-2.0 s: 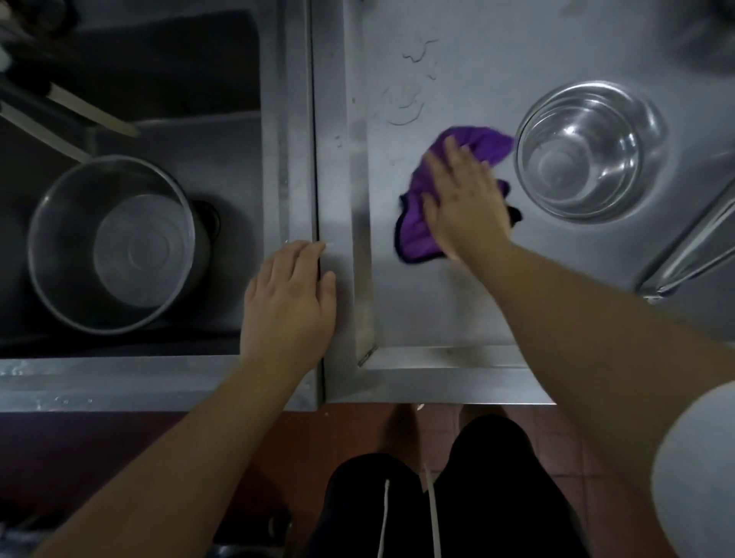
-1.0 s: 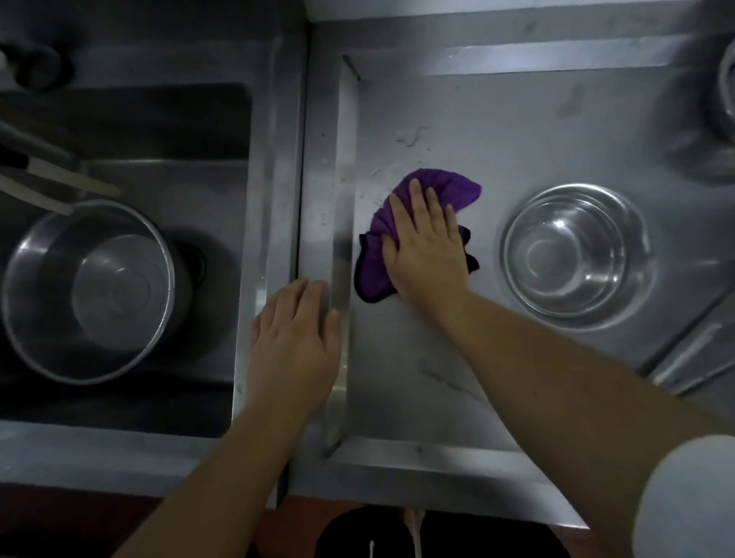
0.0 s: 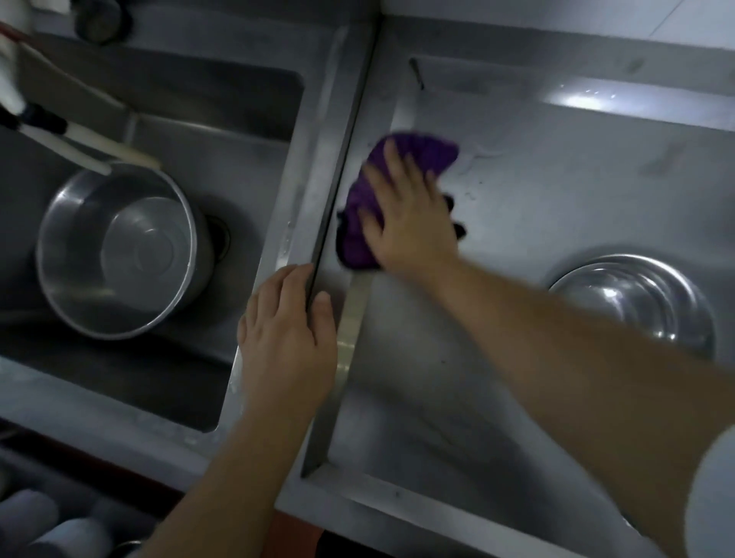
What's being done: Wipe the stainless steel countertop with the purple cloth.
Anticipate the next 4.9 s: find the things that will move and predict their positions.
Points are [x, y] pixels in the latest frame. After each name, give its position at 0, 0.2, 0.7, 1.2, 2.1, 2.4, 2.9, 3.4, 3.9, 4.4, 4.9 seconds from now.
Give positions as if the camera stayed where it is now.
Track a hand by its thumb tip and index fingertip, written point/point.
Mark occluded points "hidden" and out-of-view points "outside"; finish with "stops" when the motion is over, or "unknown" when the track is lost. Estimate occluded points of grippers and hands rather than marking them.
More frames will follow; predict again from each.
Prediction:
purple cloth: [388, 196] [386, 274] [593, 170] [426, 165] [443, 140] [430, 266] [423, 415] [495, 540] outside hidden hidden
left hand: [317, 299]/[309, 272] [336, 286]/[328, 262] [399, 246]/[387, 225] [395, 258]/[388, 239] [371, 306]/[368, 287] [357, 334]/[354, 310] [339, 422]/[335, 377] [357, 533]/[356, 480] outside unknown
right hand: [363, 208]/[371, 165] [374, 299]/[356, 249] [569, 182]/[592, 139] [404, 176]/[416, 126] [415, 152]/[437, 102] [404, 293]/[407, 247] [394, 431]/[410, 381] [467, 543]/[476, 490] outside unknown

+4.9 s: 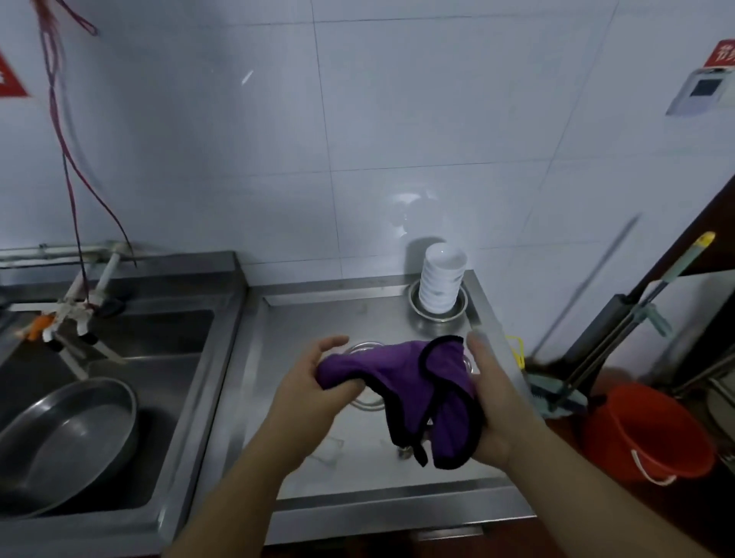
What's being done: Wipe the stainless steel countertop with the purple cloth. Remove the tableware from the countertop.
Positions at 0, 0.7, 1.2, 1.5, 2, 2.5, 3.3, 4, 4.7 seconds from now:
purple cloth: [411, 391] [416, 401] [460, 339] [487, 378] [479, 336] [480, 372] [516, 536] [479, 500] [467, 501]
left hand: [364, 384]/[350, 339] [344, 316]/[370, 302] [402, 272]/[439, 275] [396, 271]/[427, 275] [377, 289]/[392, 276] [374, 352]/[385, 353] [425, 532]/[432, 531] [400, 486]/[392, 479] [416, 456]/[404, 441]
right hand: [452, 333]/[403, 356] [469, 344]/[427, 368] [500, 386]/[495, 363] [549, 378]/[558, 370] [584, 319]/[576, 313] [574, 354]/[587, 359] [592, 524]/[594, 520] [548, 468]/[543, 465] [503, 434]/[503, 438]

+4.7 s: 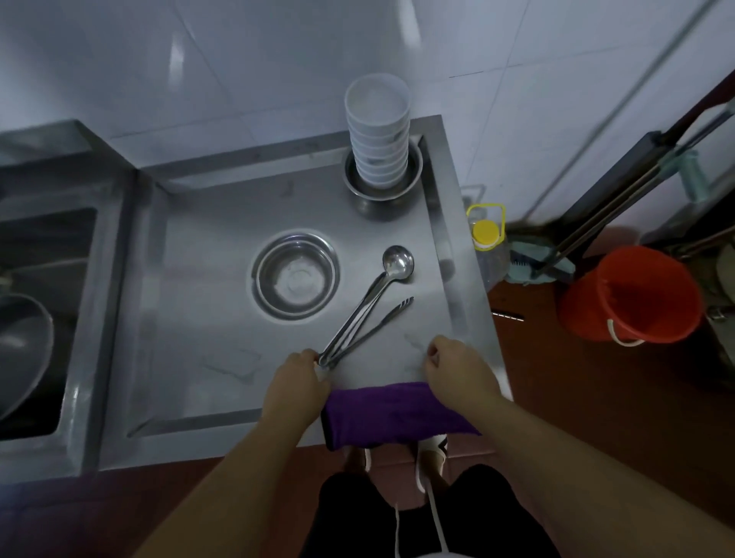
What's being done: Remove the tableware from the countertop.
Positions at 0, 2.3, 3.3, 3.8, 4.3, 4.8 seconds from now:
steel tongs: [365, 329] [291, 312] [204, 386] outside outside hidden
steel ladle: [377, 292] [418, 315] [324, 279] [156, 442] outside outside
left hand: [327, 378]/[317, 360] [275, 340]/[263, 337] [237, 441]/[218, 464] outside outside unknown
right hand: [428, 353]/[431, 355] [382, 317]/[391, 320] [346, 311]/[350, 322] [140, 557]/outside outside unknown

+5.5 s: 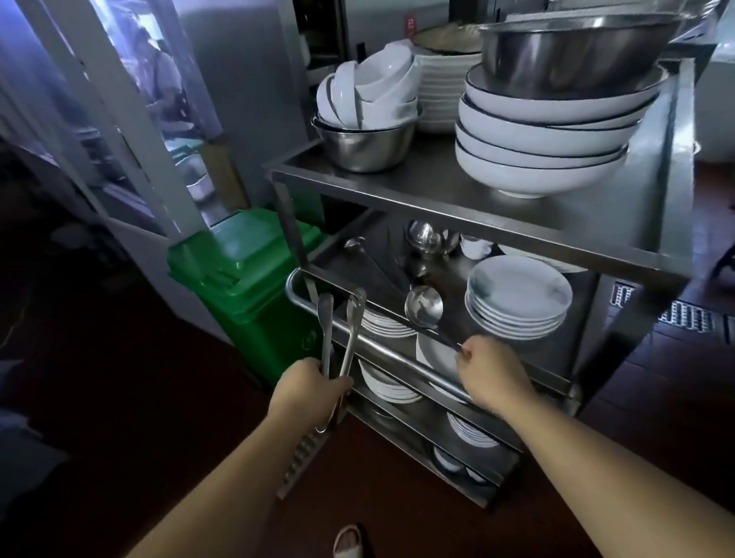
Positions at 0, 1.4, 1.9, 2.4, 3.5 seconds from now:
steel tongs: [336, 345] [385, 254] [398, 263] [389, 255] [389, 255]
steel ladle: [442, 331] [434, 280] [437, 282] [388, 258] [359, 270]
left hand: [350, 378]/[331, 386] [401, 270]/[384, 279] [401, 272]/[396, 274] [347, 261]/[347, 264] [329, 267]/[330, 268]
right hand: [461, 355]/[468, 368] [441, 293]/[441, 300] [445, 294]/[443, 301] [398, 269]/[400, 276] [382, 282]/[377, 282]

